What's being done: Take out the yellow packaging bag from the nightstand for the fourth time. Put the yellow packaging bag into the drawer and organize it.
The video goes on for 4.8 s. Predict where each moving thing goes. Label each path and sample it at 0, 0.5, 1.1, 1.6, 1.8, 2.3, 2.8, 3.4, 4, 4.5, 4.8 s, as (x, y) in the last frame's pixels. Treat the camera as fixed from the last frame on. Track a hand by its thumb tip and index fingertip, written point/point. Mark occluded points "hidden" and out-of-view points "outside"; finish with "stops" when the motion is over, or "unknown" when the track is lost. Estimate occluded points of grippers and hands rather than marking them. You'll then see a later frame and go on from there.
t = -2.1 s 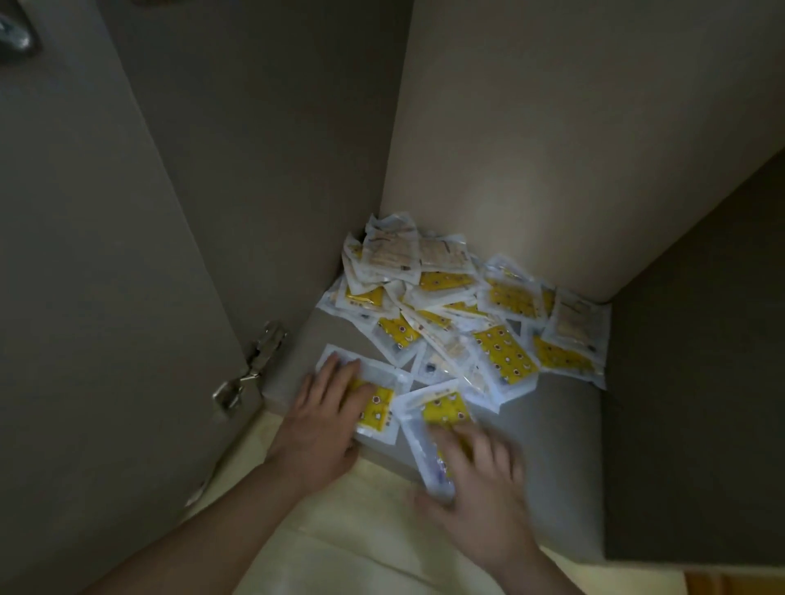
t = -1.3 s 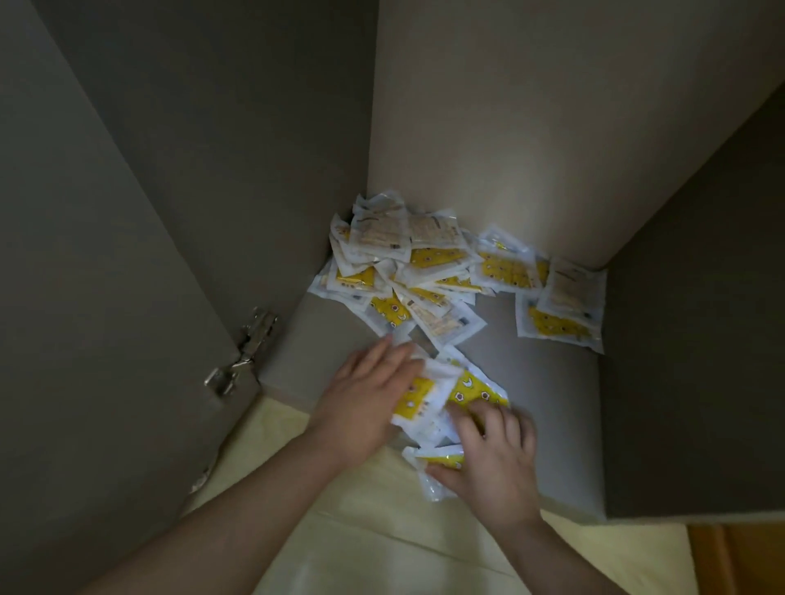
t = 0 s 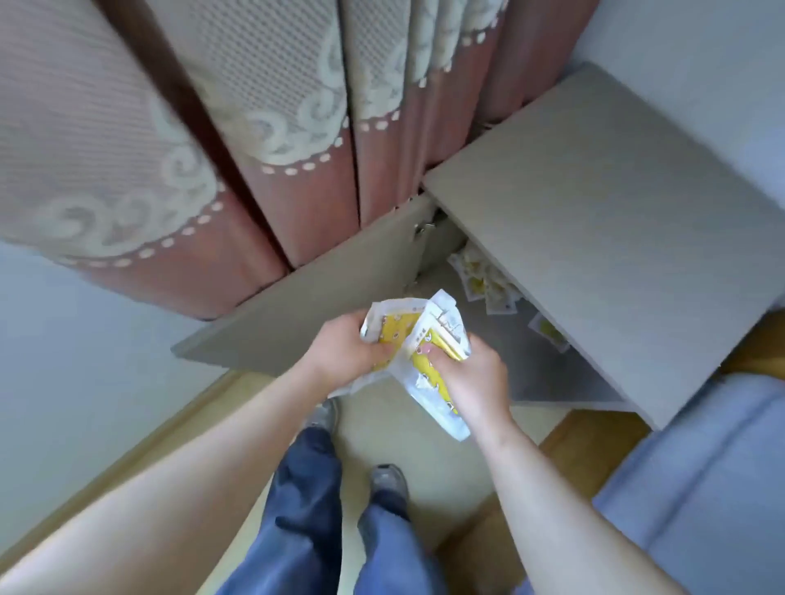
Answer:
bunch of yellow and white packets: (415, 350) outside hidden hidden hidden hidden hidden hidden hidden hidden hidden
left hand: (390, 345)/(389, 342) outside unknown
right hand: (422, 343)/(430, 346) outside unknown

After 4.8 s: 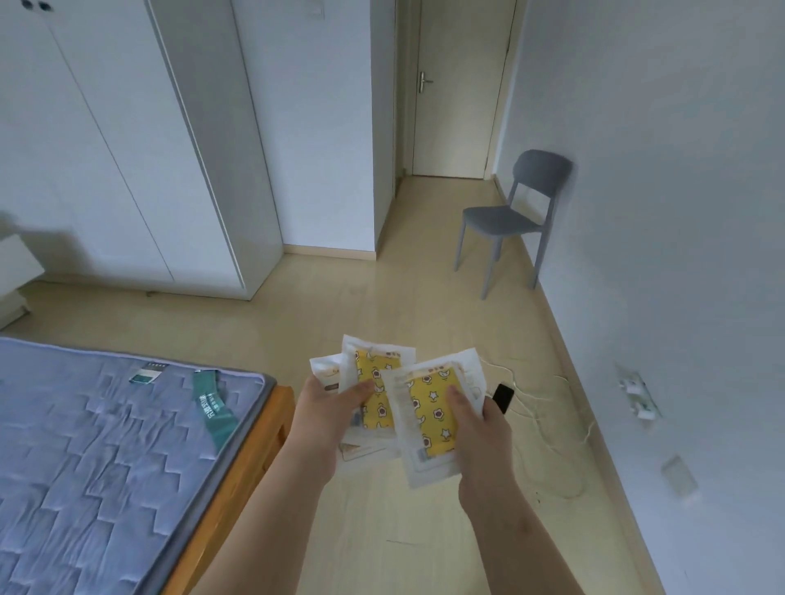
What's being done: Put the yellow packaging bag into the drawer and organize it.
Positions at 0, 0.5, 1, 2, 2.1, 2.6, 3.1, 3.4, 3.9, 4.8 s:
bunch of yellow and white packets: (401, 405) (372, 244) (289, 190) (118, 171) (87, 167) (23, 158) outside outside outside outside
left hand: (375, 382)/(368, 373) (357, 239)/(350, 240) (277, 190)/(270, 193) (110, 164)/(99, 170) (75, 158)/(65, 166) (3, 163)/outside outside outside outside outside
right hand: (448, 393)/(444, 399) (397, 229)/(396, 240) (308, 173)/(306, 183) (130, 165)/(128, 168) (98, 163)/(94, 164) (30, 145)/(27, 144) outside outside outside outside

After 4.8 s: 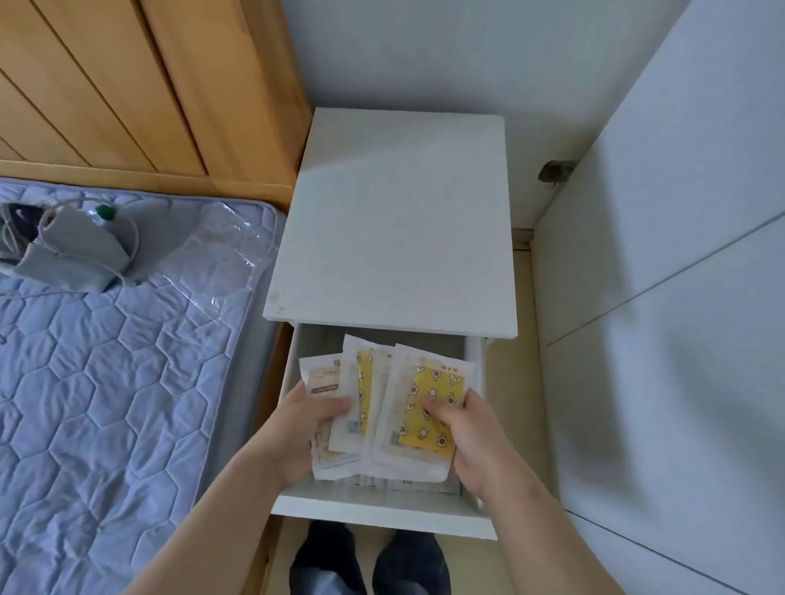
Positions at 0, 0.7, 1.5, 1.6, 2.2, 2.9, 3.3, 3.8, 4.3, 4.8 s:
bunch of yellow and white packets: (390, 411) (389, 395) (382, 375) (371, 376) (377, 379) (378, 390) (365, 390) (364, 384) stops
left hand: (356, 401)/(366, 379) (340, 362)/(346, 355) (338, 359)/(338, 345) (328, 352)/(339, 351) (359, 369)/(352, 336) (351, 383)/(354, 346) (334, 378)/(344, 342) (342, 383)/(348, 342) (351, 392)/(356, 355) (352, 432)/(357, 388)
right hand: (419, 398)/(420, 384) (400, 382)/(402, 373) (389, 356)/(389, 350) (371, 361)/(377, 355) (380, 358)/(389, 358) (382, 376)/(398, 368) (366, 381)/(384, 362) (369, 386)/(389, 366) (378, 400)/(400, 385) (384, 464)/(412, 446)

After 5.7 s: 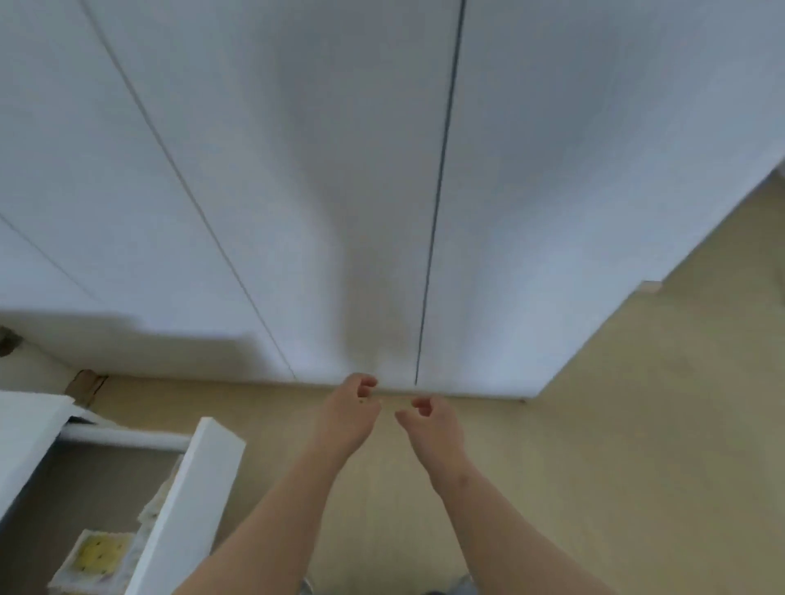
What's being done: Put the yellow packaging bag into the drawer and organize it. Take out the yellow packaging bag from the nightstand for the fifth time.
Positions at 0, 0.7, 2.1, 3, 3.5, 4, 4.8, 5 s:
left hand: (365, 399)/(369, 382) outside unknown
right hand: (389, 408)/(401, 400) outside unknown

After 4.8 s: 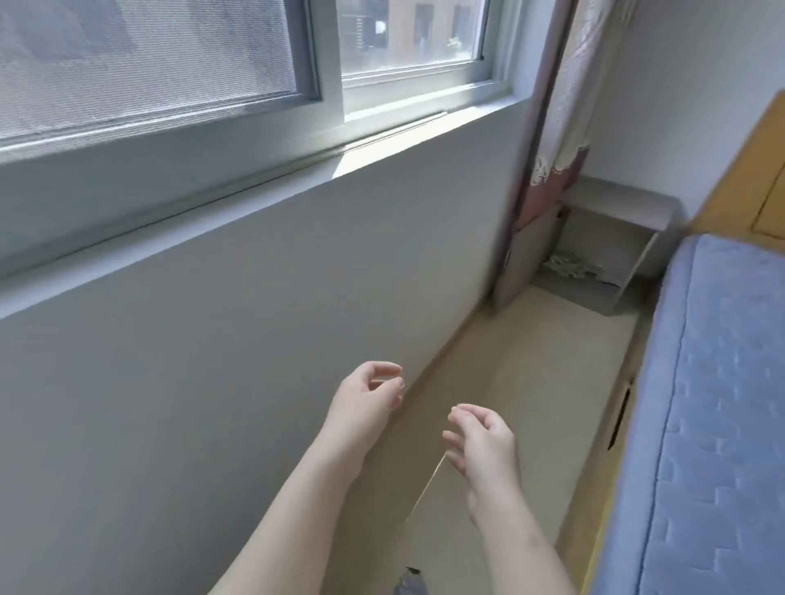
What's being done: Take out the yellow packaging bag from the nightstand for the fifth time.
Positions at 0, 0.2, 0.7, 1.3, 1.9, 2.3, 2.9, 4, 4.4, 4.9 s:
bunch of yellow and white packets: hidden hidden hidden hidden hidden hidden (574, 268) (573, 278) stops
left hand: (398, 381)/(406, 371) (436, 286)/(442, 278) (507, 196)/(512, 193) (603, 179)/(608, 175) (614, 177)/(616, 176) (589, 228)/(592, 226) (560, 280)/(558, 273) (564, 273)/(555, 272) (576, 291)/(573, 284) (561, 286)/(558, 279)
right hand: (454, 412)/(452, 408) (478, 313)/(477, 310) (528, 224)/(527, 221) (622, 196)/(623, 192) (631, 185)/(630, 186) (596, 235)/(598, 232) (573, 280)/(576, 278) (565, 282)/(570, 276) (588, 292)/(589, 288) (575, 289)/(580, 284)

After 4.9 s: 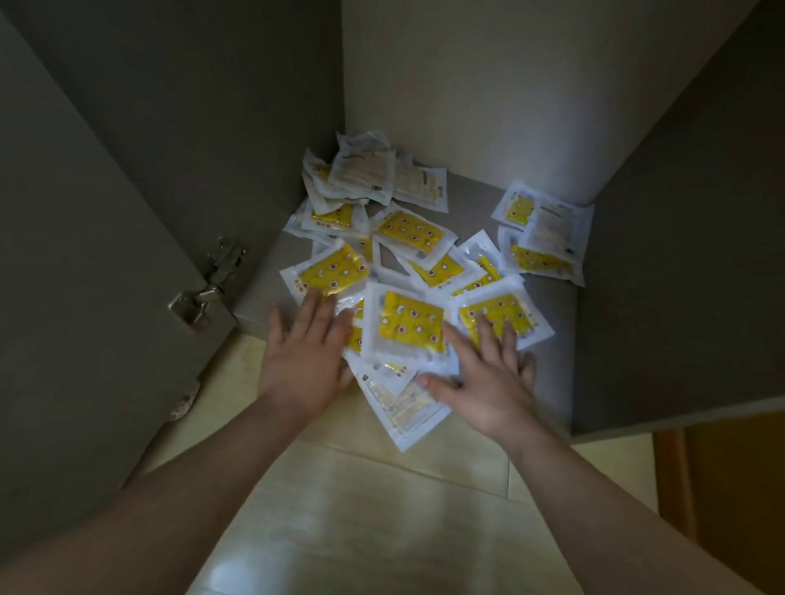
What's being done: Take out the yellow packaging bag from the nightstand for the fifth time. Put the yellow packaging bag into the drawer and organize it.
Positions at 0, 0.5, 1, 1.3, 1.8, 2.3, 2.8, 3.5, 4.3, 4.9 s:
bunch of yellow and white packets: (415, 337) (407, 347) (411, 347) (403, 357) (394, 312) hidden hidden hidden hidden hidden
left hand: (354, 352)/(346, 303) (359, 382)/(380, 349) (352, 370)/(356, 354) (360, 333)/(345, 315) (331, 292)/(339, 304) (94, 259)/(133, 290) unknown
right hand: (416, 371)/(441, 315) (405, 393)/(424, 323) (444, 392)/(447, 337) (470, 428)/(437, 376) (447, 287)/(461, 286) (372, 249)/(450, 171) unknown

